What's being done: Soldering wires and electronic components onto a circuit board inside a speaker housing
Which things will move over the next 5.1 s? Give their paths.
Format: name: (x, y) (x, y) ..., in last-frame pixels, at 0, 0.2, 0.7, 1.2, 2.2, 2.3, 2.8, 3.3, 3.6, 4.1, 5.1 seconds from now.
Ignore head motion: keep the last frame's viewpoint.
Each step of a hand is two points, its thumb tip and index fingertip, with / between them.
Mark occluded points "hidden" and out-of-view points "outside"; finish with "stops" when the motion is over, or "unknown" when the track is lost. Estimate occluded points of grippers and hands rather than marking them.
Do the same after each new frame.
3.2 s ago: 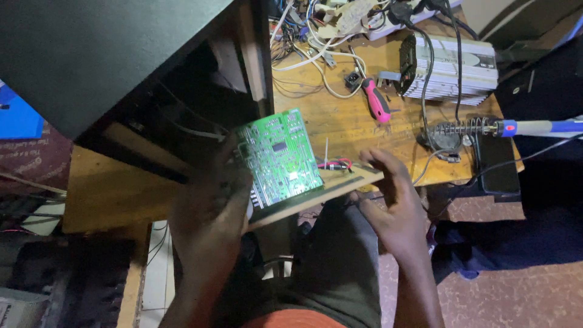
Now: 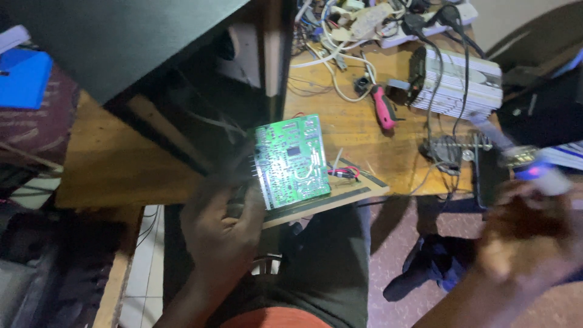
green circuit board on wooden panel: (293, 167) (290, 168) (279, 164) (274, 161) (266, 162) stops
blue and grey soldering iron: (532, 168) (414, 166) (359, 190) (319, 183) (327, 190) (309, 190) (307, 194) (295, 195) (292, 195) (292, 196) (280, 197)
left hand: (255, 183)/(254, 178) (251, 181)/(255, 167) (250, 179)/(249, 171) (245, 184)/(245, 153) (240, 182)/(234, 147) (240, 181)/(229, 142) stops
right hand: (570, 215)/(573, 195) (477, 190)/(467, 173) (424, 199)/(431, 182) (404, 197)/(407, 181) (388, 175)/(400, 195) (386, 196)/(399, 195) (392, 214)/(402, 194) (381, 218)/(398, 204) (377, 219)/(395, 205) (379, 220)/(397, 207) (373, 227)/(390, 215)

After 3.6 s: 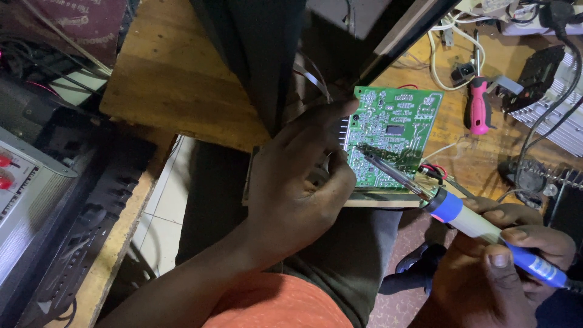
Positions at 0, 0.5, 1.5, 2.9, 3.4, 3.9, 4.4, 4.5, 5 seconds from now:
blue and grey soldering iron: (450, 210) (451, 211) (450, 213) (452, 221) (453, 223) (463, 223) (454, 220) stops
left hand: (341, 156)/(356, 109) (341, 156)/(356, 107) (341, 156)/(355, 104) (341, 160)/(355, 134) (342, 160)/(364, 125) (340, 158)/(363, 125) (342, 157)/(363, 127) (343, 156)/(364, 127) (342, 160)/(362, 134)
right hand: (491, 252)/(512, 241) (492, 254)/(517, 245) (489, 262)/(514, 254) (496, 266)/(520, 252) (497, 266)/(515, 252) (509, 271)/(531, 258) (500, 267)/(522, 256) (499, 266)/(521, 255) (510, 270)/(529, 256)

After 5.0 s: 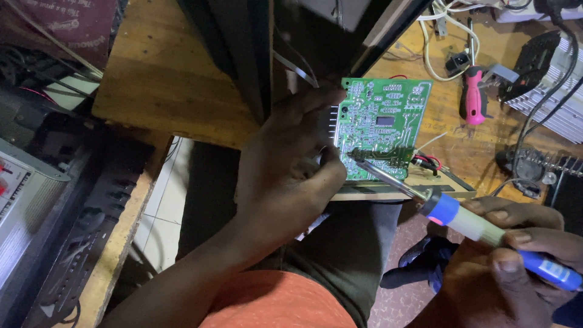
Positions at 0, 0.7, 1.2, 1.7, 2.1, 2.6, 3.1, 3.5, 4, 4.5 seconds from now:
blue and grey soldering iron: (448, 212) (452, 205) (452, 204) (457, 206) (452, 204) (452, 204) (461, 209) (451, 207) (452, 209) (480, 208)
left hand: (330, 154)/(349, 127) (338, 150)/(340, 154) (341, 150)/(343, 152) (341, 155)/(346, 153) (342, 157)/(344, 163) (343, 157)/(342, 164) (341, 158)/(348, 150) (343, 159)/(345, 165) (345, 160)/(346, 163) (342, 151)/(341, 152)
right hand: (503, 259)/(522, 245) (505, 250)/(518, 230) (505, 250)/(516, 231) (511, 249)/(519, 230) (507, 249)/(513, 228) (507, 250)/(515, 230) (517, 255)/(526, 235) (508, 252)/(516, 232) (510, 257)/(515, 235) (533, 257)/(547, 239)

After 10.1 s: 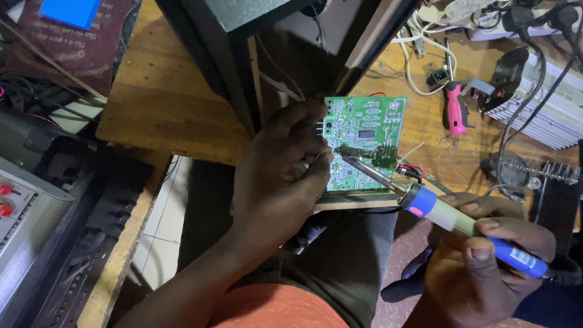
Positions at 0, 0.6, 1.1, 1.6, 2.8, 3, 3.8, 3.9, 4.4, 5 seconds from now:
blue and grey soldering iron: (427, 205) (429, 205) (425, 208) (438, 208) (425, 204) (426, 205) (426, 206) (451, 212) (438, 206) (435, 203)
right hand: (477, 248)/(489, 230) (480, 246)/(492, 229) (473, 250)/(491, 240) (497, 249)/(505, 236) (473, 248)/(491, 235) (474, 246)/(491, 238) (484, 248)/(492, 238) (518, 248)/(517, 236) (505, 242)/(496, 222) (501, 236)/(497, 221)

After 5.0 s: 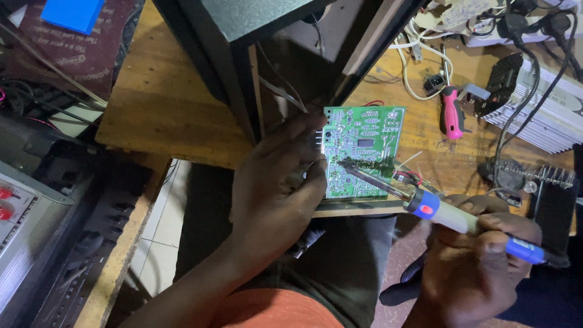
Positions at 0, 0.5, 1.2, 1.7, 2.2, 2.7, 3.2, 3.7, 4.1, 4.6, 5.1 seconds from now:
green circuit board on wooden panel: (360, 157) (361, 160) (361, 161) (362, 162) (361, 164) (361, 162) (362, 167) stops
right hand: (497, 240)/(493, 225) (500, 234)/(502, 220) (491, 236)/(490, 221) (494, 237)/(497, 221) (492, 237)/(495, 223) (485, 237)/(488, 225) (480, 238)/(486, 226) (493, 241)/(495, 222) (492, 240)/(494, 221) (491, 241)/(493, 221) (499, 240)/(499, 219)

